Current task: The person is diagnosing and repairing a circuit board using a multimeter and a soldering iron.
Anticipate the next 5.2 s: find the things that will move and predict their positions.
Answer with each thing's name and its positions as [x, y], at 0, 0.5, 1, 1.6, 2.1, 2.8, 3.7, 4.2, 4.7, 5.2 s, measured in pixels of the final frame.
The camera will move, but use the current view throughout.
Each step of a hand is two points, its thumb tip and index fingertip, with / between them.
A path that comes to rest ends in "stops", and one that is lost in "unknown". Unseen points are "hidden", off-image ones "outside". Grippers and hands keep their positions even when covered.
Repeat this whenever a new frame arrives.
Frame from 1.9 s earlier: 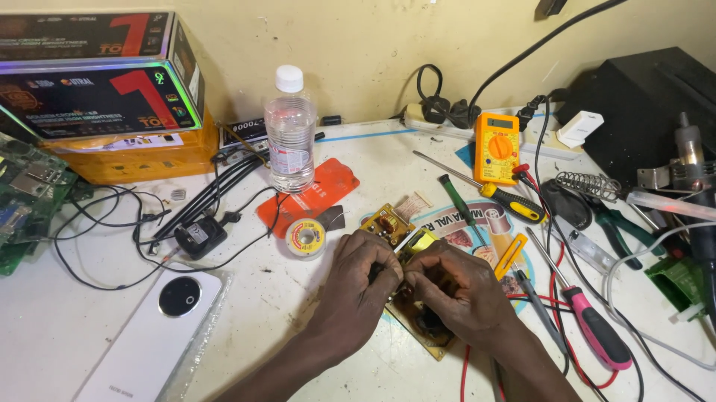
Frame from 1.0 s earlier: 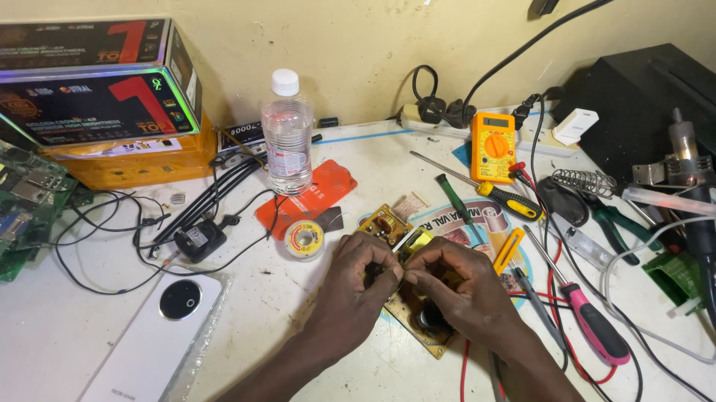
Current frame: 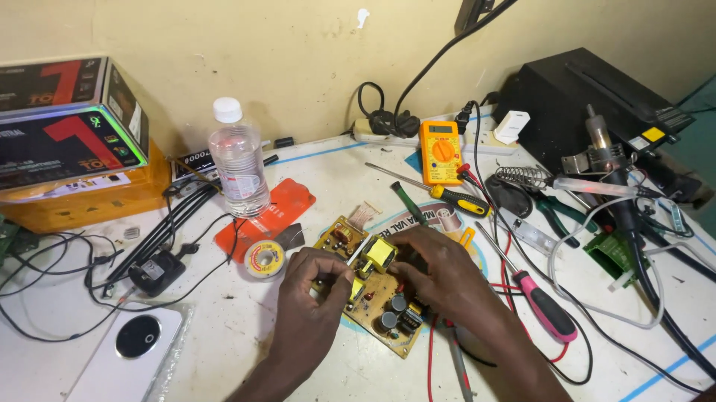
green-handled pliers: [553, 210] [553, 210] [568, 214] [529, 229] [506, 199] [417, 227] [407, 237] [412, 237] [411, 241] [430, 215]
tiny electronic component: hidden hidden hidden hidden hidden [374, 233] [367, 228] [366, 228] [368, 233] [388, 239]
left hand: [348, 275]/[347, 281] [341, 279]/[337, 280] [325, 274]/[338, 259] [338, 274]/[341, 263] [368, 241]/[365, 223] [368, 232]/[369, 231] [365, 232]/[367, 233] [362, 237]/[366, 238] [363, 234]/[368, 237] [378, 239]/[380, 242]
right hand: [391, 267]/[389, 243] [553, 216]/[561, 217] [577, 225]/[582, 229] [553, 241]/[551, 226] [491, 210]/[479, 208] [426, 245]/[427, 241] [426, 250]/[433, 255] [424, 245]/[440, 252] [423, 238]/[436, 253] [409, 245]/[416, 240]

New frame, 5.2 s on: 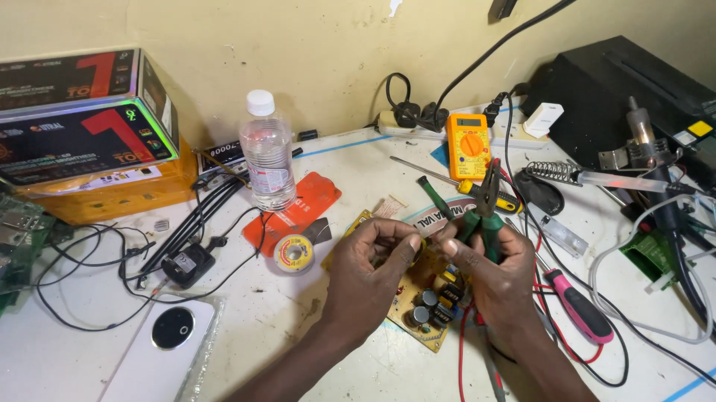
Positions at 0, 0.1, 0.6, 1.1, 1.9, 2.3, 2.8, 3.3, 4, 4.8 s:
green-handled pliers: [483, 217] [484, 213] [480, 215] [485, 210] [481, 220] [473, 222] [465, 235] [462, 243] [469, 246] [469, 232]
tiny electronic component: [424, 237] [428, 238] [428, 244] [424, 237] [426, 242] [422, 243] [416, 241] [412, 235] [417, 243] [410, 232]
left hand: [414, 237]/[416, 240] [418, 240]/[420, 242] [423, 251]/[422, 247] [419, 244]/[417, 237] [420, 245]/[420, 238] [417, 241]/[418, 245] [408, 243]/[407, 243] [407, 240]/[413, 244] [414, 246]/[417, 250] [403, 238]/[408, 245]
right hand: [445, 243]/[452, 238] [440, 247]/[452, 230] [435, 250]/[482, 263] [441, 239]/[452, 228] [434, 245]/[473, 266] [429, 247]/[438, 234] [468, 249]/[460, 237] [472, 252]/[474, 250] [467, 240]/[483, 260] [471, 240]/[459, 238]

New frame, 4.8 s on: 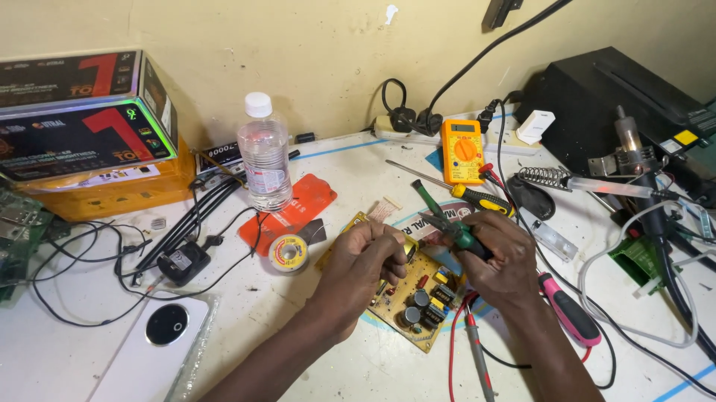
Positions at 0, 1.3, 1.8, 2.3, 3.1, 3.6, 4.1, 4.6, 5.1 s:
green-handled pliers: [462, 236] [458, 245] [463, 245] [463, 245] [460, 248] [467, 228] [453, 218] stops
tiny electronic component: [404, 234] [405, 237] [411, 238] [404, 236] [403, 239] [408, 241] [413, 243] [418, 245] [422, 250]
left hand: [397, 240]/[402, 247] [399, 241]/[402, 248] [406, 241]/[406, 256] [397, 232]/[397, 241] [397, 235]/[396, 242] [386, 228]/[388, 234] [397, 241]/[392, 250] [412, 247]/[410, 254] [418, 252]/[414, 261]
right hand: [463, 244]/[452, 242] [469, 253]/[474, 257] [480, 259]/[481, 253] [476, 254]/[479, 255] [475, 259]/[481, 260] [473, 227]/[484, 248] [435, 250]/[440, 233] [426, 253]/[423, 237] [427, 255]/[426, 247]

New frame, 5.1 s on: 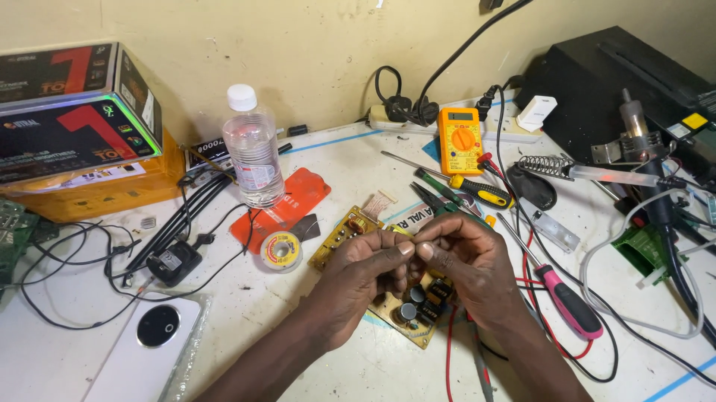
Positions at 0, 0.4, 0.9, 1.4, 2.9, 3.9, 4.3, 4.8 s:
yellow circuit board: [389, 276] [389, 276] [389, 276] [384, 282] [377, 255] stops
left hand: [411, 248]/[407, 257] [353, 264]/[349, 254] [382, 296]/[335, 243] [371, 265]/[348, 246] [372, 276]/[348, 228] [371, 277]/[354, 230] [369, 273]/[346, 222] [365, 270]/[344, 224]
right hand: [420, 250]/[419, 242] [411, 277]/[405, 279] [409, 269]/[392, 267] [406, 266]/[397, 273] [399, 262]/[435, 289] [396, 264]/[428, 291] [420, 270]/[426, 294] [412, 270]/[428, 282]

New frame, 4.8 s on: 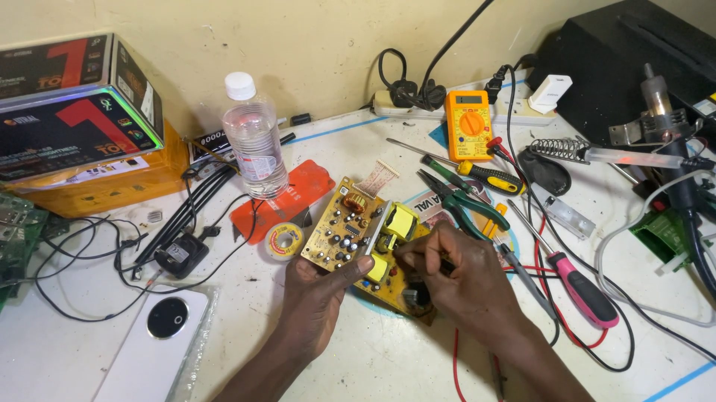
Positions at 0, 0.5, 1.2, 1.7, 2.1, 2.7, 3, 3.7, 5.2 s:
yellow circuit board: [376, 246] [377, 246] [373, 243] [373, 247] [372, 248] [378, 243] [405, 247] [354, 221] [298, 189]
left hand: [368, 261]/[346, 214] [361, 257]/[347, 230] [358, 257]/[347, 214] [363, 260]/[351, 223] [363, 258]/[348, 231] [350, 251]/[334, 228] [356, 251]/[364, 227] [346, 234]/[328, 192] [320, 222]/[279, 197]
right hand: [416, 260]/[433, 271] [446, 231]/[453, 229] [415, 272]/[409, 260] [415, 284]/[406, 272] [417, 282]/[400, 274] [451, 237]/[446, 198] [484, 218]/[471, 198] [440, 238]/[432, 204] [417, 230]/[373, 241]

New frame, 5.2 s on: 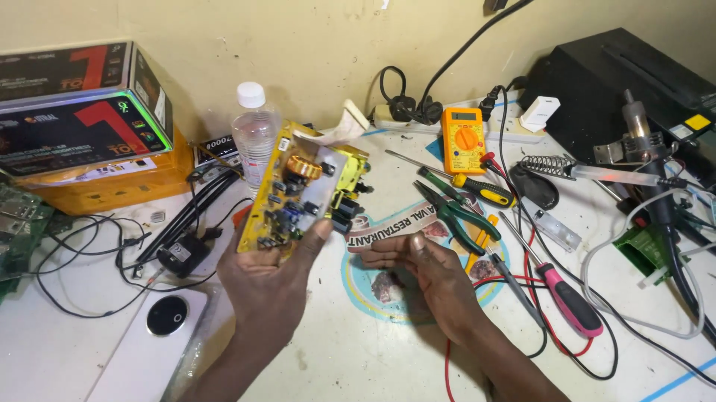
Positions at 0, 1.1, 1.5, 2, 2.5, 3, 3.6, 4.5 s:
yellow circuit board: [304, 192] [316, 198] [350, 243] [368, 255] [371, 242] stops
tiny electronic component: hidden hidden [453, 238] [438, 241] [414, 243] [418, 245] [400, 253] [414, 241]
left hand: [324, 224]/[285, 200] [318, 220]/[302, 192] [328, 218]/[308, 188] [349, 243]/[350, 223] [356, 260]/[348, 219] [357, 265]/[347, 220] [359, 262]/[351, 216] [356, 261]/[351, 216]
right hand: [414, 235]/[372, 246] [404, 288]/[411, 284] [470, 246]/[458, 227] [454, 251]/[446, 238] [426, 245]/[420, 240] [424, 245]/[423, 242] [407, 256]/[409, 251] [421, 243]/[419, 239]

